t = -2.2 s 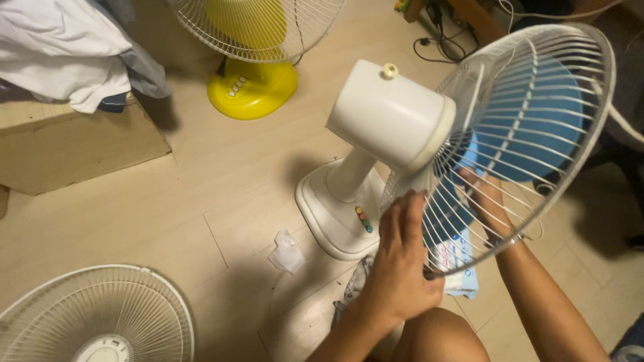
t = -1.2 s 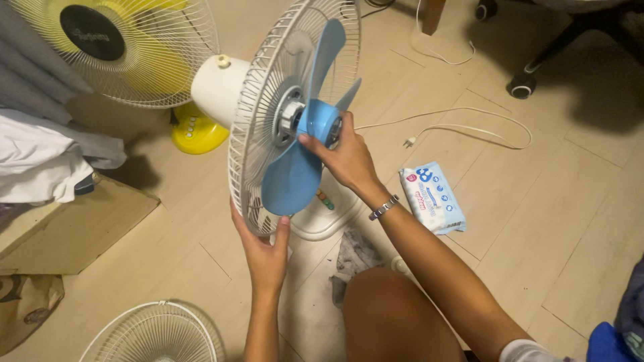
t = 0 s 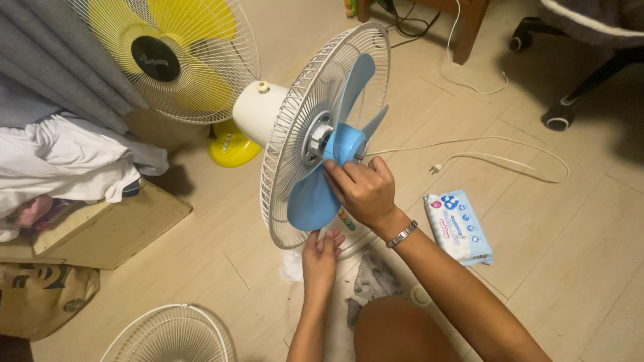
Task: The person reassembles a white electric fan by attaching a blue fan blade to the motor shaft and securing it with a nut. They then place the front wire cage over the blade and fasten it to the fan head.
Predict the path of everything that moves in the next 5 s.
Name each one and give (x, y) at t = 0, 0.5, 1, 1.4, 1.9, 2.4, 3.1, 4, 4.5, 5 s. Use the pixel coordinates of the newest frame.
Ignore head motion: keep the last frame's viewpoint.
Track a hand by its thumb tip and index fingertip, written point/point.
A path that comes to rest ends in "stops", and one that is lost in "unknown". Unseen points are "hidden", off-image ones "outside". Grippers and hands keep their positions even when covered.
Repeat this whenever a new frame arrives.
white plastic blade nut: (421, 295) (421, 295) (421, 295) hidden hidden hidden (427, 288) (417, 203) (372, 157) (368, 156)
left hand: (328, 233)/(322, 225) (323, 220)/(332, 221) (322, 219)/(330, 218) (320, 221)/(331, 222) (350, 236)/(357, 233) (361, 263)/(375, 273) (384, 283)/(388, 273) (379, 237)/(383, 226) (362, 208)/(365, 195) (344, 194)/(344, 176)
right hand: (327, 171)/(329, 163) (345, 175)/(346, 170) (359, 185)/(364, 158) (329, 150)/(338, 113) (367, 232)/(366, 235) (382, 271)/(381, 263) (419, 285)/(419, 270) (418, 214)/(424, 193) (365, 171)/(375, 147) (362, 168)/(370, 150)

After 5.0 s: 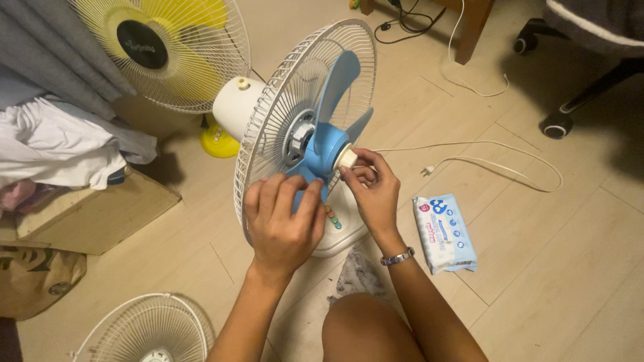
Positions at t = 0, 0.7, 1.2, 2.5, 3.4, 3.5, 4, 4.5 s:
left hand: (317, 197)/(317, 180) (299, 182)/(302, 158) (300, 183)/(302, 159) (268, 163)/(234, 130) (270, 175)/(262, 148) (268, 176)/(259, 150) stops
right hand: (344, 168)/(354, 149) (341, 174)/(349, 153) (351, 176)/(371, 144) (344, 162)/(355, 143) (342, 170)/(352, 149) (347, 166)/(352, 151) (348, 167)/(352, 151) (352, 156)/(354, 144)

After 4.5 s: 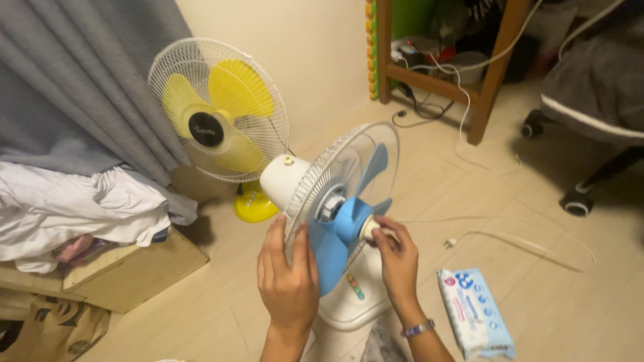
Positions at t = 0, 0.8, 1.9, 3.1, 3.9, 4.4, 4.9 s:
white electric fan with rear wire guard: (319, 203) (332, 203) (327, 207) stops
right hand: (377, 230)/(379, 219) (372, 240)/(378, 222) (370, 236)/(380, 226) (384, 228)/(382, 224) (371, 232)/(380, 220) (379, 225)/(379, 230) (381, 227)/(378, 233)

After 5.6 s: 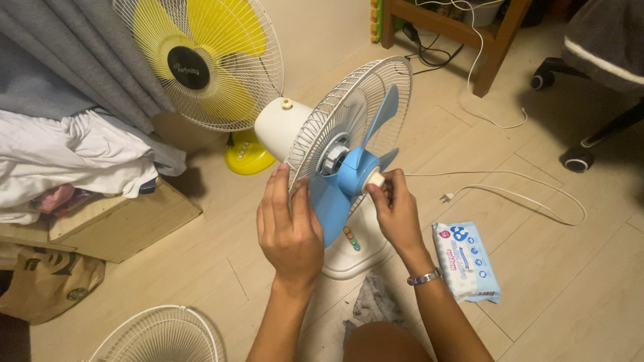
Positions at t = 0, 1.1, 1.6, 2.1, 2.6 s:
left hand: (303, 190)/(301, 179) (303, 191)/(300, 179) (304, 189)/(301, 179) (309, 195)/(304, 184) (334, 198)/(323, 186)
right hand: (369, 184)/(380, 182) (369, 182)/(381, 178) (379, 171)/(378, 172) (381, 169)/(386, 173) (397, 162)/(390, 172)

